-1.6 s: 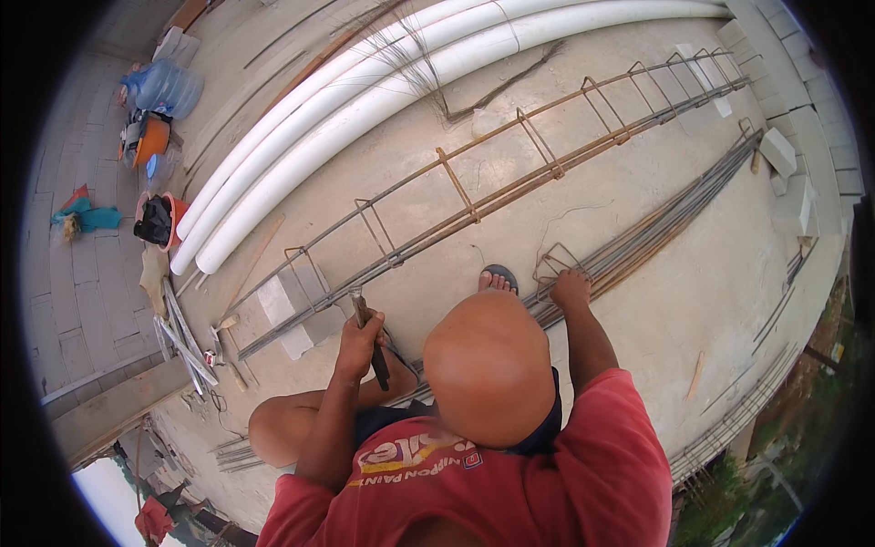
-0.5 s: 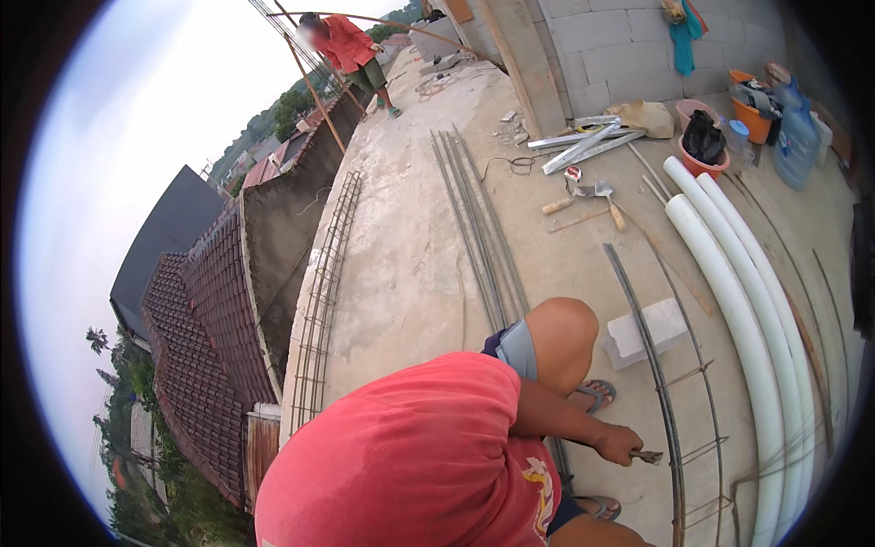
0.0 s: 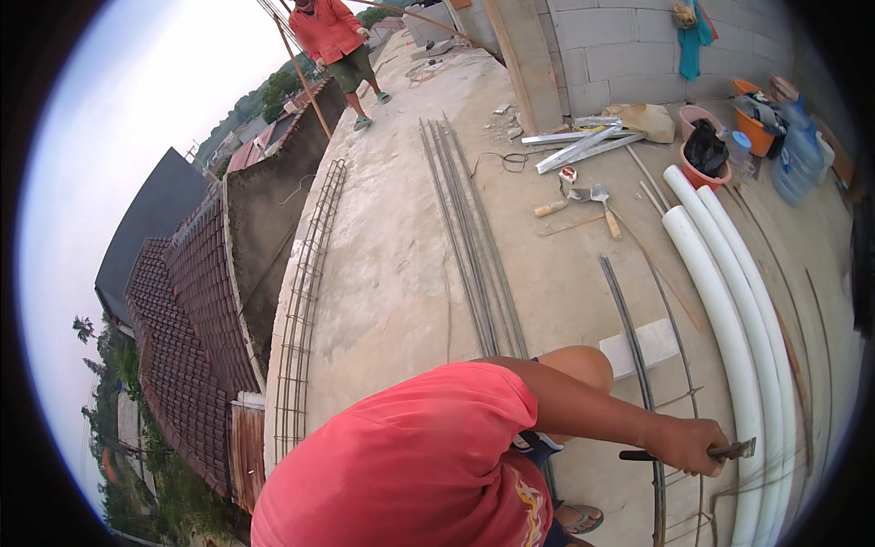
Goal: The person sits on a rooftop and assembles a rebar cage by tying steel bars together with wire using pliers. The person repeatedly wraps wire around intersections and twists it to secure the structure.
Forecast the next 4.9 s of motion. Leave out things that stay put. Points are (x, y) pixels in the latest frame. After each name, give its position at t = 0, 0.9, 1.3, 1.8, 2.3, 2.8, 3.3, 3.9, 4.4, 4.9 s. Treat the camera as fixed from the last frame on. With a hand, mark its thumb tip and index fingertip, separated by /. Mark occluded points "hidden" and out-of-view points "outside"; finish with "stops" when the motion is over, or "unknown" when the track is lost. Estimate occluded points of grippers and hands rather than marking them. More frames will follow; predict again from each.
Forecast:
steel tying pliers: (704, 453) (703, 464) (707, 457) (707, 426) (707, 436) (727, 386) (585, 306) (579, 315) (730, 436) (683, 494)
bunch of rectangular steel stirrups: hidden (698, 468) (704, 463) (703, 452) (699, 457) (698, 469) (631, 348) (636, 357) stops
left hand: (715, 475)/(701, 473) (701, 475)/(706, 464) (706, 469)/(705, 461) (724, 436)/(716, 436) (729, 436)/(715, 443) (740, 402)/(718, 401) (611, 317)/(602, 315) (604, 321)/(598, 323) (739, 455)/(735, 449) (676, 513)/(673, 508)
right hand: outside (694, 477)/(685, 477) (688, 478)/(683, 477) (683, 479)/(686, 466) (662, 480)/(661, 472) (662, 490)/(654, 495) (610, 385)/(614, 387) (623, 413)/(635, 410) outside outside

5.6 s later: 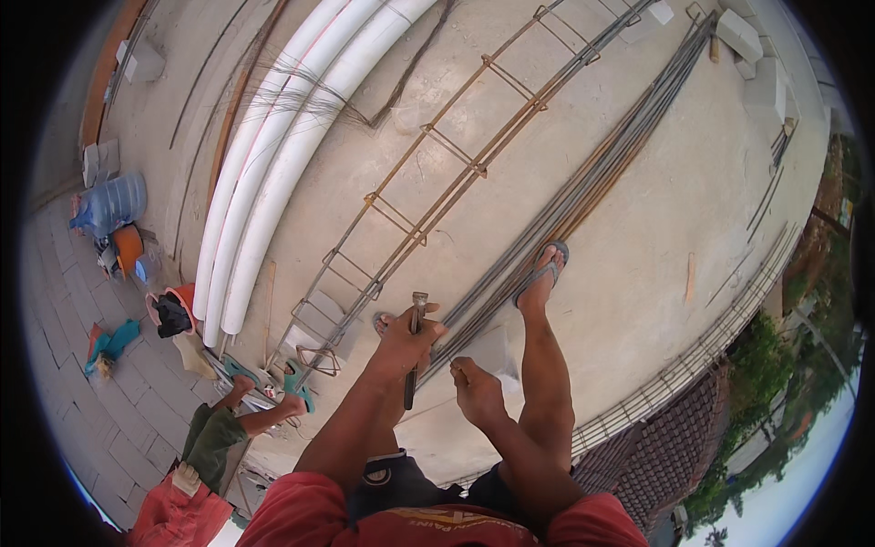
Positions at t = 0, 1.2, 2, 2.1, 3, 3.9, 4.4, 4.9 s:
steel tying pliers: (416, 339) (365, 299) (319, 368) (349, 363) outside outside outside hidden
small white concrete block: (489, 358) (479, 371) (633, 411) (668, 396) hidden hidden hidden hidden
left hand: (440, 325)/(437, 313) (385, 296)/(378, 298) (334, 381)/(330, 377) (369, 375)/(365, 377) outside outside outside unknown
right hand: (453, 373)/(455, 365) (551, 261)/(553, 257) (645, 425)/(660, 406) (681, 413)/(695, 393) (757, 161)/(753, 162) (648, 12)/(643, 6) outside outside

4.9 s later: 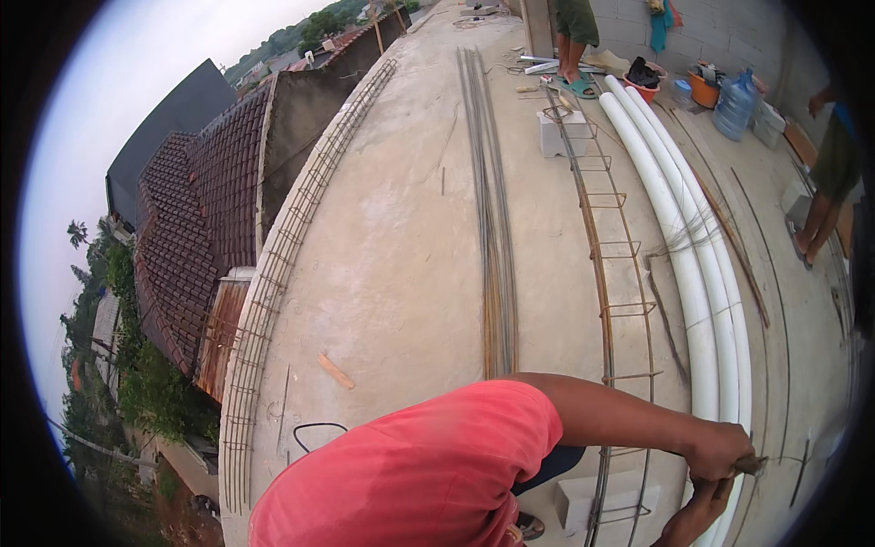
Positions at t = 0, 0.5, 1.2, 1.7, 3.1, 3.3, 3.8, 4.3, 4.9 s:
steel tying pliers: (738, 465) (572, 374) (506, 469) (475, 348) (659, 423) (659, 422) (620, 333) (617, 322) (678, 525)
piece of thin tie wire: (779, 458) hidden hidden hidden (659, 494) (640, 497) (639, 463) stops
left hand: (724, 472)/(727, 470) (584, 409)/(573, 396) (493, 484)/(500, 470) (508, 352)/(514, 336) (677, 495)/(680, 488) (672, 484)/(664, 485) (613, 343)/(616, 329) (609, 335)/(611, 322) outside/(655, 527)
right hand: (718, 475)/(719, 463) (668, 535)/(667, 535) outside outside (654, 497)/(654, 483) (636, 496)/(633, 482) (616, 478)/(616, 472) (621, 463)/(620, 463) (637, 522)/(655, 522)

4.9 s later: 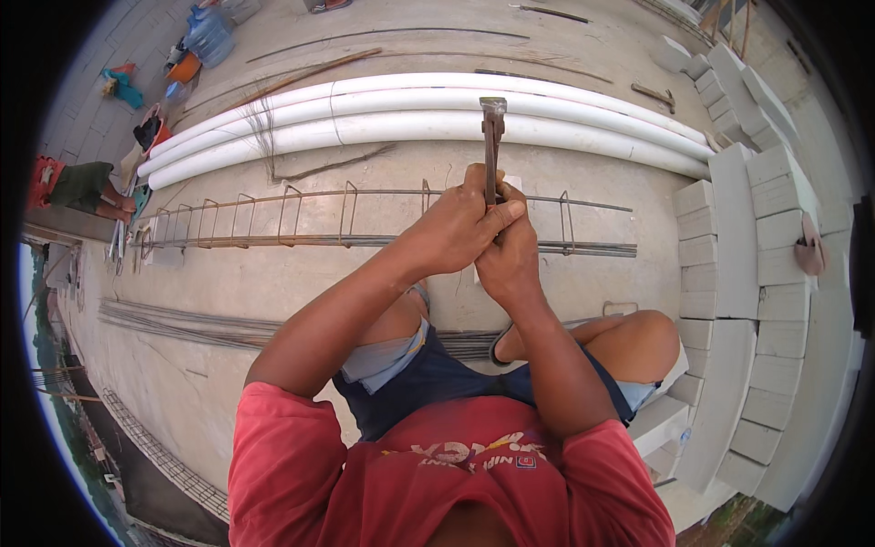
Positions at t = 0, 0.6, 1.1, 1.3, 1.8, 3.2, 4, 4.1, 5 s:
steel tying pliers: (491, 157) (545, 311) (558, 299) (548, 305) (550, 302) (553, 303) (571, 306) (571, 310) (594, 229)
left hand: (518, 201)/(495, 186) (547, 237)/(541, 233) (576, 245)/(559, 245) (566, 244)/(558, 250) (560, 243)/(555, 247) (558, 248)/(553, 249) (558, 244)/(553, 242) (559, 241)/(553, 238) (560, 244)/(558, 235)
right hand: (468, 216)/(483, 188) (538, 323)/(538, 322) (547, 310)/(547, 308) (539, 318)/(543, 305) (541, 317)/(556, 296) (547, 300)/(544, 313) (562, 299)/(556, 300) (564, 304)/(559, 304) (606, 246)/(611, 240)

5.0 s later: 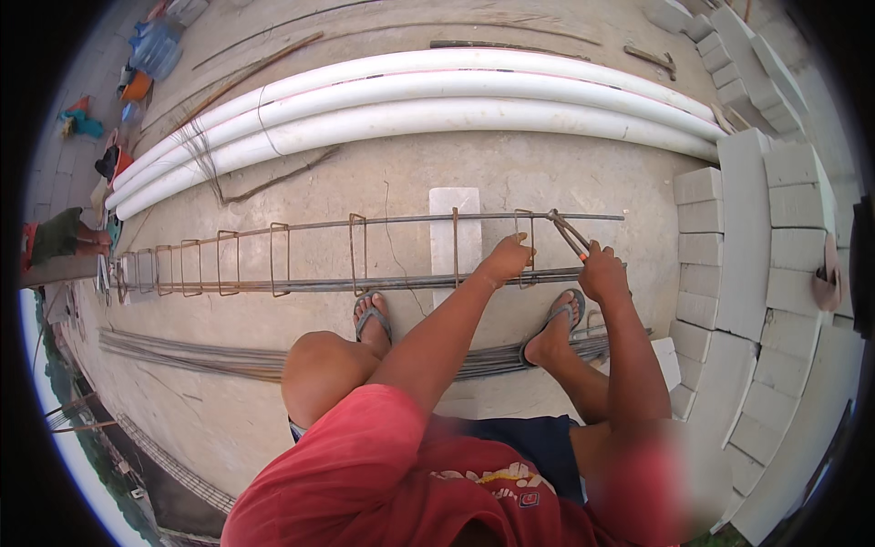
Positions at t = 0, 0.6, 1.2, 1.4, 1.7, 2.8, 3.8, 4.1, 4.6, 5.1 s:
steel tying pliers: (576, 242) (574, 223) (575, 220) (576, 217) (573, 215) (574, 214) (572, 210) (580, 234) (615, 253) (546, 259)
single rectangular steel stirrup: (525, 243) (535, 249) (541, 252) (544, 253) (546, 253) (546, 250) (548, 251) (546, 252) (564, 246) (561, 233)
left hand: (534, 260)/(534, 245) (537, 260)/(536, 244) (539, 253)/(545, 244) (542, 251)/(546, 244) (542, 251)/(547, 244) (542, 257)/(547, 243) (540, 262)/(547, 245) (539, 254)/(545, 243) (558, 271)/(543, 249) (509, 279)/(519, 269)
right hand: (589, 265)/(596, 255) (590, 241)/(594, 244) (592, 232)/(599, 228) (598, 229)/(601, 229) (598, 223)/(600, 220) (594, 217)/(598, 218) (594, 218)/(593, 210) (580, 245)/(596, 250) (616, 277)/(614, 262) (556, 267)/(554, 253)

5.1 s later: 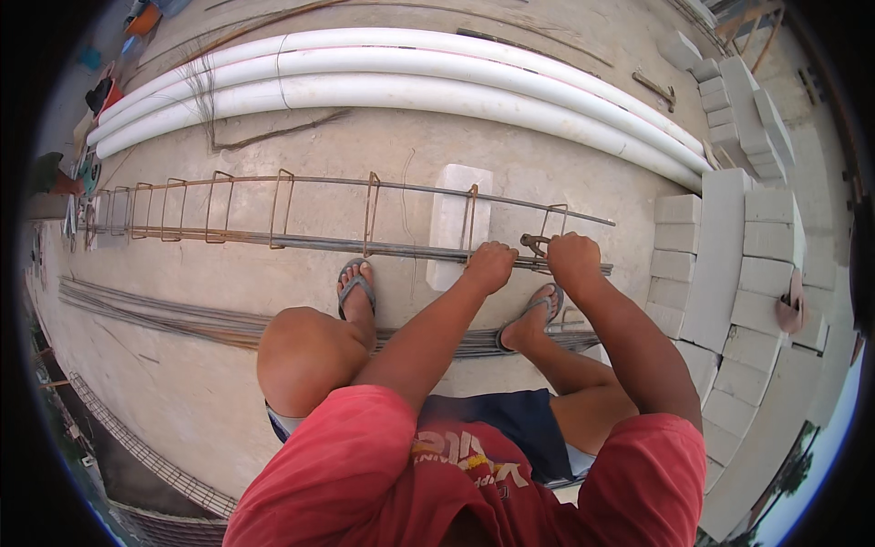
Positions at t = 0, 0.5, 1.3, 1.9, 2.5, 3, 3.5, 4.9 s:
steel tying pliers: (544, 248) (558, 245) (632, 257) hidden hidden hidden hidden hidden
piece of thin tie wire: (405, 219) (405, 219) (405, 219) (405, 219) (405, 219) (405, 219) (405, 219) (312, 108)
single rectangular steel stirrup: (552, 228) (582, 231) (574, 248) (574, 248) (574, 248) (631, 290) (306, 200) (102, 430)
long rebar cage: (280, 209) (282, 211) (276, 212) (247, 208) (242, 223) (275, 204) (259, 184) (259, 184)
left hand: (503, 264)/(512, 256) (502, 248)/(515, 227) (503, 266)/(510, 243) (491, 264)/(497, 244) (498, 272)/(502, 257) (532, 274)/(534, 248) (228, 248)/(238, 226) (143, 293)/(202, 239)
right hand: (554, 256)/(552, 244) (565, 250)/(567, 247) (641, 280)/(649, 270) (538, 358)/(552, 358) (563, 279)/(566, 274) (640, 300)/(638, 296) (523, 158)/(507, 127) (361, 255)/(355, 241)

